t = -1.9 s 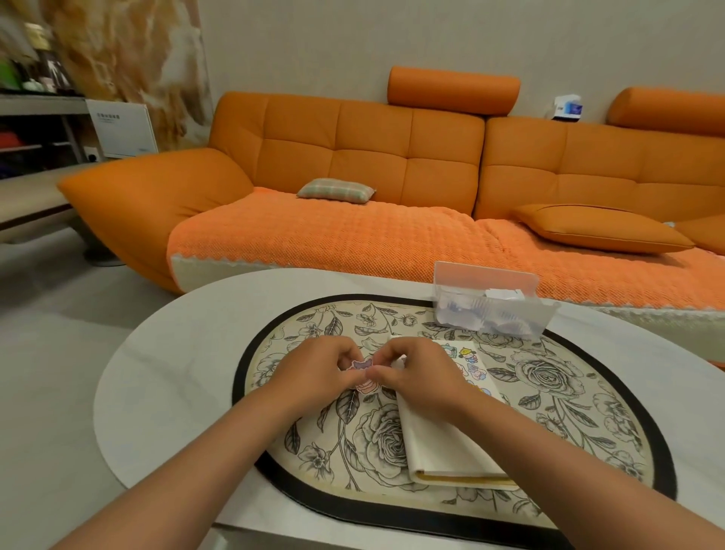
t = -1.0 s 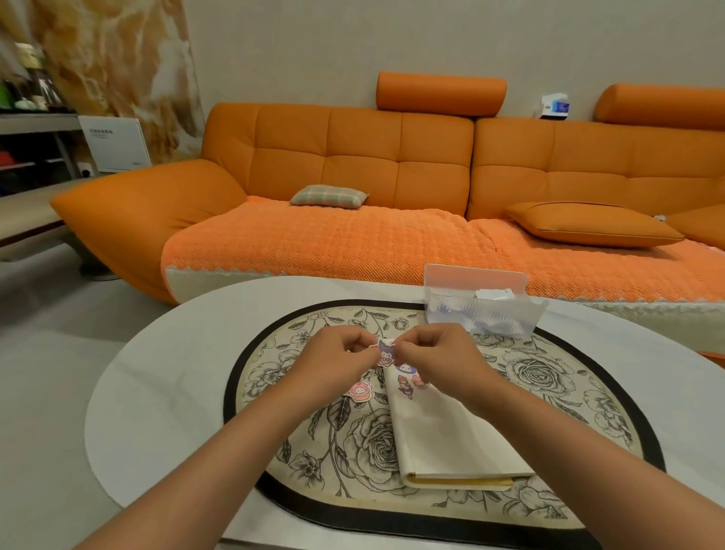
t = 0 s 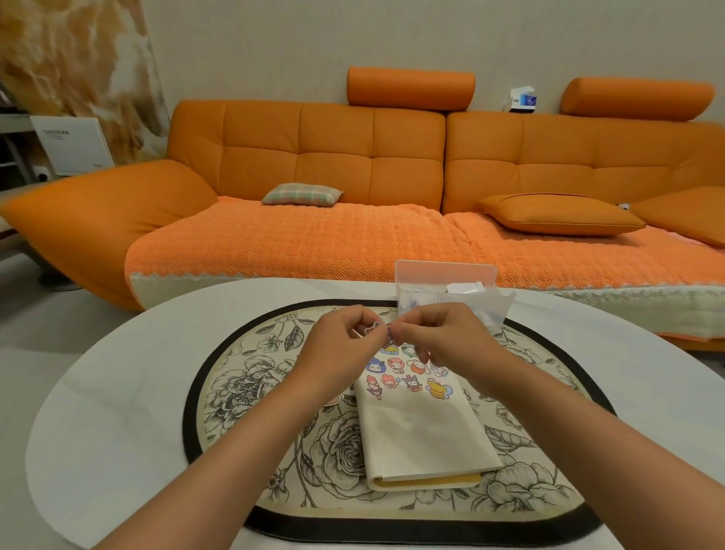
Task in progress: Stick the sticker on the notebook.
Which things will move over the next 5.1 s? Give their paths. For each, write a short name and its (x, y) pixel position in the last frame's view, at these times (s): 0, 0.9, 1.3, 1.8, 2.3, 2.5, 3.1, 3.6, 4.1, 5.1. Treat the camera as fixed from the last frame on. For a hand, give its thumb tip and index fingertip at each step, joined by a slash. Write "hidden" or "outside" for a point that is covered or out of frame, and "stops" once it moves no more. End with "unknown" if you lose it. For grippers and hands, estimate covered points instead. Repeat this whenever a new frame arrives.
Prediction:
purple cartoon sticker: (376, 330) (375, 324) (376, 322) (382, 324) (375, 322) (376, 321) (379, 319) (387, 325) (391, 322) (379, 329)
left hand: (385, 329)/(386, 336) (385, 325)/(387, 333) (386, 323)/(384, 336) (390, 324)/(391, 332) (384, 320)/(386, 330) (386, 321)/(388, 332) (392, 321)/(372, 307) (391, 324)/(391, 335) (393, 324)/(394, 333) (380, 326)/(378, 334)
right hand: (390, 329)/(388, 333) (390, 331)/(389, 338) (394, 322)/(396, 339) (398, 322)/(391, 337) (395, 319)/(391, 337) (397, 318)/(397, 341) (400, 318)/(397, 342) (398, 322)/(390, 329) (392, 321)/(391, 331) (389, 321)/(386, 333)

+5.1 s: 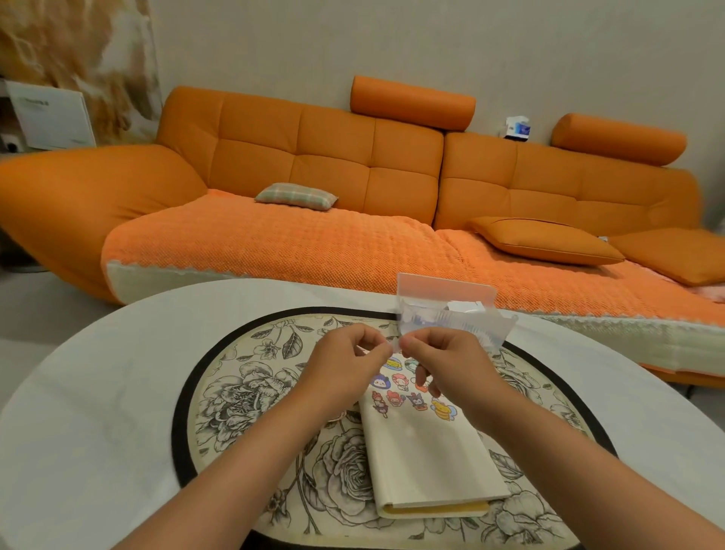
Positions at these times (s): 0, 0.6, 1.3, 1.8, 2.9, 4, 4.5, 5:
purple cartoon sticker: (391, 345) (359, 323) (392, 360) (409, 339) (409, 378) (397, 429) stops
white sticker backing paper: (399, 344) (423, 300) hidden hidden hidden hidden hidden hidden
left hand: (393, 342)/(389, 350) (349, 328)/(353, 338) (384, 361)/(390, 374) (397, 335)/(398, 358) (394, 377)/(391, 405) (392, 409)/(392, 377) (397, 420)/(395, 396) (400, 461)/(403, 443)
right hand: (402, 338)/(398, 349) (422, 288)/(426, 279) (397, 368)/(402, 363) (424, 336)/(419, 349) (417, 367)/(423, 393) (393, 413)/(410, 427) (397, 426)/(390, 418) (411, 444)/(381, 404)

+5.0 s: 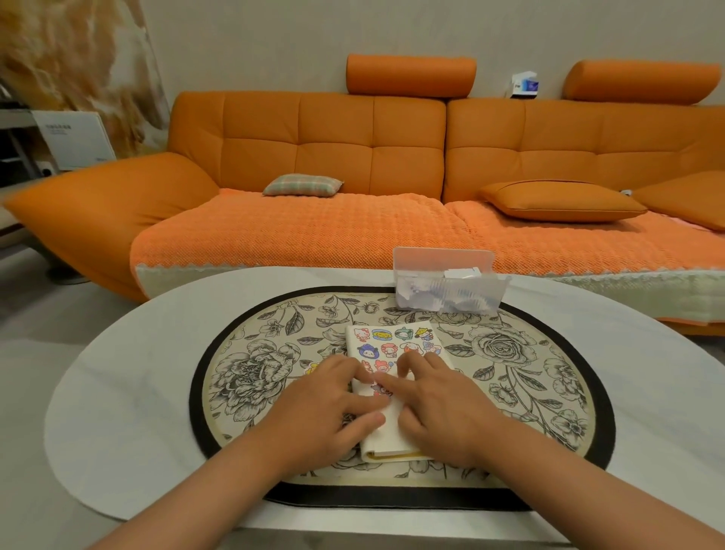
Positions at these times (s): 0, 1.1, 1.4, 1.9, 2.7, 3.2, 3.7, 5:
pink cartoon sticker: hidden hidden hidden (324, 375) (319, 366) (326, 348) (339, 344) (403, 331)
left hand: (382, 411)/(391, 398) (385, 418)/(394, 393) (373, 398)/(379, 393) (315, 346)/(324, 329) (324, 368)/(322, 360) (328, 346)/(324, 344) (340, 336)/(342, 337) (398, 321)/(400, 330)
right hand: (397, 398)/(370, 365) (404, 414)/(387, 382) (406, 414)/(389, 387) (356, 359)/(347, 351) (320, 359)/(332, 363) (329, 344)/(332, 357) (346, 336)/(345, 340) (406, 320)/(403, 332)

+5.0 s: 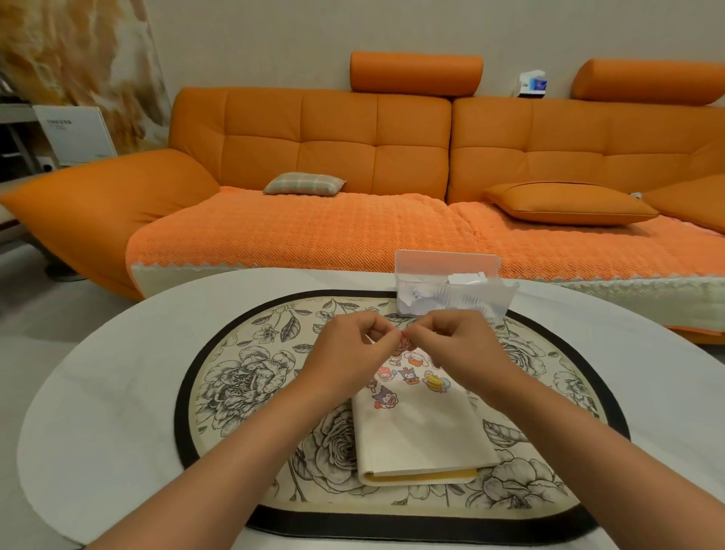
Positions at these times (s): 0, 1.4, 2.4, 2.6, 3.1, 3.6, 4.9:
pink cartoon sticker: (404, 344) (407, 340) (408, 345) (408, 345) (404, 338) (406, 333) (412, 330)
left hand: (399, 332)/(400, 341) (405, 327)/(404, 331) (408, 338)/(405, 342) (407, 337)/(404, 342) (402, 331)/(400, 336) (404, 323)/(390, 315) (406, 327)/(411, 336)
right hand: (408, 331)/(404, 344) (411, 322)/(407, 334) (410, 335)/(407, 348) (411, 332)/(404, 347) (410, 323)/(409, 345) (419, 320)/(416, 337) (418, 326)/(412, 334)

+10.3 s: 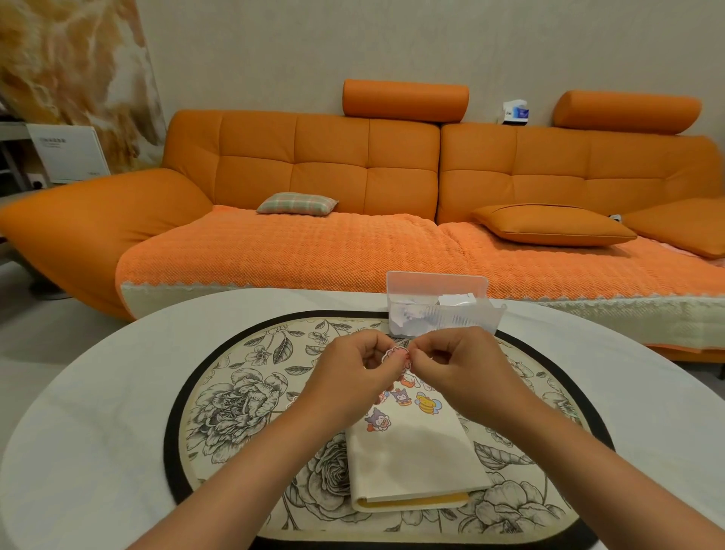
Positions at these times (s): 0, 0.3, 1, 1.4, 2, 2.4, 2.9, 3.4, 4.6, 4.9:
pink cartoon sticker: (399, 356) (397, 346) (404, 351) (402, 349) (403, 352) (396, 343) (382, 345) (347, 332) (385, 340) (400, 352)
white sticker backing paper: hidden hidden hidden hidden hidden hidden (388, 341) (410, 286) hidden hidden
left hand: (401, 352)/(402, 361) (399, 343)/(387, 339) (398, 347)/(404, 354) (395, 347)/(403, 355) (397, 348)/(404, 361) (392, 342)/(399, 352) (378, 342)/(382, 349) (339, 334)/(339, 348) (362, 312)/(383, 354) (394, 356)/(392, 367)
right hand: (409, 350)/(400, 364) (412, 340)/(408, 356) (407, 346)/(400, 353) (409, 341)/(403, 356) (409, 344)/(402, 358) (399, 338)/(397, 349) (389, 339)/(386, 351) (415, 285)/(414, 289) (385, 336)/(399, 344) (406, 346)/(404, 362)

